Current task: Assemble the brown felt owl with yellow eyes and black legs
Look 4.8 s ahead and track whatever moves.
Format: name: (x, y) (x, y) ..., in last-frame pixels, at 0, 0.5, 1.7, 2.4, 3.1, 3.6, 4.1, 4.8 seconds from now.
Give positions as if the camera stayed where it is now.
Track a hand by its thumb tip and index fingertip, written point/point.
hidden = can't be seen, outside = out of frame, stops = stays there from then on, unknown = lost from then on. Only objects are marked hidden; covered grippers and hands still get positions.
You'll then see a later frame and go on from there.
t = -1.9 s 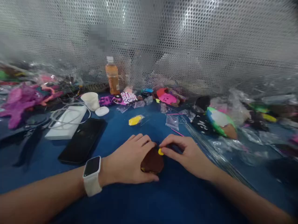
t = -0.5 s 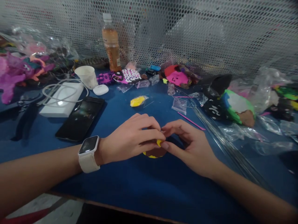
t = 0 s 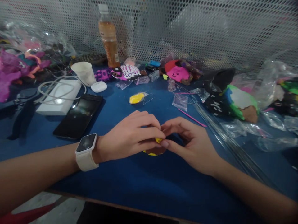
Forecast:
brown oval owl body with yellow trim: (154, 145) (154, 145) (154, 142) (150, 157) stops
round yellow eye disc: (159, 140) (160, 140) (171, 126) (168, 133) (152, 146) (154, 145) stops
left hand: (162, 142)/(161, 142) (163, 142)/(165, 139) (157, 159)/(159, 133) (154, 133)/(154, 130) (148, 127)/(150, 129) (149, 137)/(155, 136) (155, 150)/(157, 144) (153, 145)/(153, 147)
right hand: (161, 142)/(162, 131) (162, 142)/(163, 130) (168, 126)/(167, 123) (167, 131)/(168, 127) (155, 145)/(153, 146) (165, 141)/(160, 137) (164, 145)/(164, 147) (163, 146)/(158, 150)

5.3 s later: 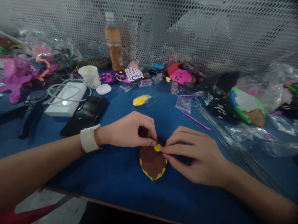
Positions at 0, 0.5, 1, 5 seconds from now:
round yellow eye disc: (158, 147) (158, 148) hidden (152, 151)
left hand: (157, 144)/(158, 146) (157, 144)/(161, 147) (155, 143)/(160, 147) (108, 93)/(112, 94)
right hand: (166, 153)/(162, 155) (165, 156)/(158, 157) (162, 157)/(155, 153) unknown

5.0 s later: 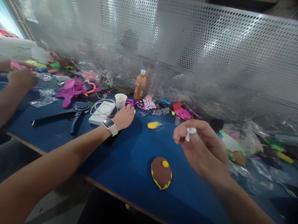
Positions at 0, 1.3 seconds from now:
left hand: (132, 115)/(133, 115) (136, 103)/(136, 107)
right hand: (192, 132)/(185, 126) (139, 109)/(140, 108)

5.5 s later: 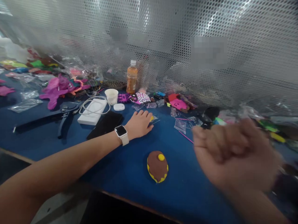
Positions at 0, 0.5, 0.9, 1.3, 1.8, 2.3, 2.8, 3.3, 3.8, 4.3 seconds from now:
yellow clay in clear wrapper: (152, 119) (154, 121) (164, 128) (164, 129) (163, 129) (164, 129) (167, 128) (169, 132) (162, 123) (158, 123)
small yellow clay piece: hidden hidden hidden hidden hidden hidden hidden (174, 135) (200, 124) (177, 126)
left hand: (153, 125)/(151, 116) (152, 123)/(151, 120) (162, 131)/(163, 126) (162, 132)/(165, 125) (162, 133)/(166, 127) (164, 134)/(166, 127) (165, 128)/(163, 126) (171, 133)/(168, 132) (160, 122)/(159, 121) (153, 123)/(157, 123)

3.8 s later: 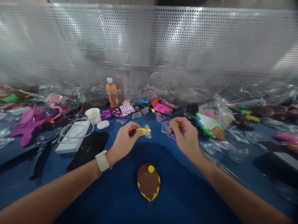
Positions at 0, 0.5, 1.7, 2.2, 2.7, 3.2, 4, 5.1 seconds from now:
yellow clay in clear wrapper: (143, 131) (140, 132) hidden (133, 126) stops
small yellow clay piece: (177, 124) (158, 131) (156, 137) (152, 144) (149, 147) (149, 148) (148, 149) hidden
left hand: (142, 131)/(141, 130) (137, 133)/(141, 132) (141, 136)/(144, 128) (151, 148)/(152, 145) (153, 151)/(152, 148) (153, 151)/(154, 146) (152, 150)/(148, 150) (153, 152)/(149, 152)
right hand: (171, 123)/(169, 123) (158, 133)/(154, 126) (154, 139)/(151, 137) (151, 145)/(154, 145) (152, 146)/(151, 150) (149, 152)/(159, 146) (149, 150)/(150, 139) (147, 155)/(147, 138)

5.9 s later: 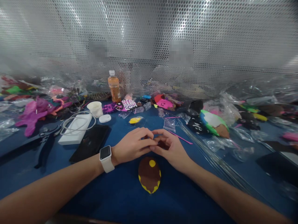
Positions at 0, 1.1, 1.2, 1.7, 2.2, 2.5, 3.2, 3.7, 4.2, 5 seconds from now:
yellow clay in clear wrapper: (136, 120) (141, 121) (146, 125) (147, 129) (148, 131) (148, 134) (139, 123) (131, 119) (134, 123) (130, 122)
small yellow clay piece: hidden (152, 149) (152, 149) (152, 149) (152, 149) (152, 149) (152, 149) (152, 149) (151, 150) (156, 136)
small yellow clay piece: hidden hidden hidden hidden hidden hidden (173, 121) (160, 137) (152, 146) hidden
left hand: (154, 147)/(155, 147) (139, 125)/(141, 122) (143, 127)/(145, 124) (147, 129)/(148, 128) (148, 131)/(149, 132) (151, 135)/(152, 136) (140, 124)/(139, 126) (129, 121)/(130, 120) (130, 123)/(133, 123) (149, 141)/(153, 136)
right hand: (150, 148)/(150, 136) (156, 136)/(154, 129) (159, 130)/(158, 124) (159, 132)/(157, 132) (156, 135)/(155, 131) (154, 139)/(153, 134) (169, 123)/(168, 121) (154, 139)/(157, 141) (153, 147)/(148, 147) (154, 140)/(156, 137)

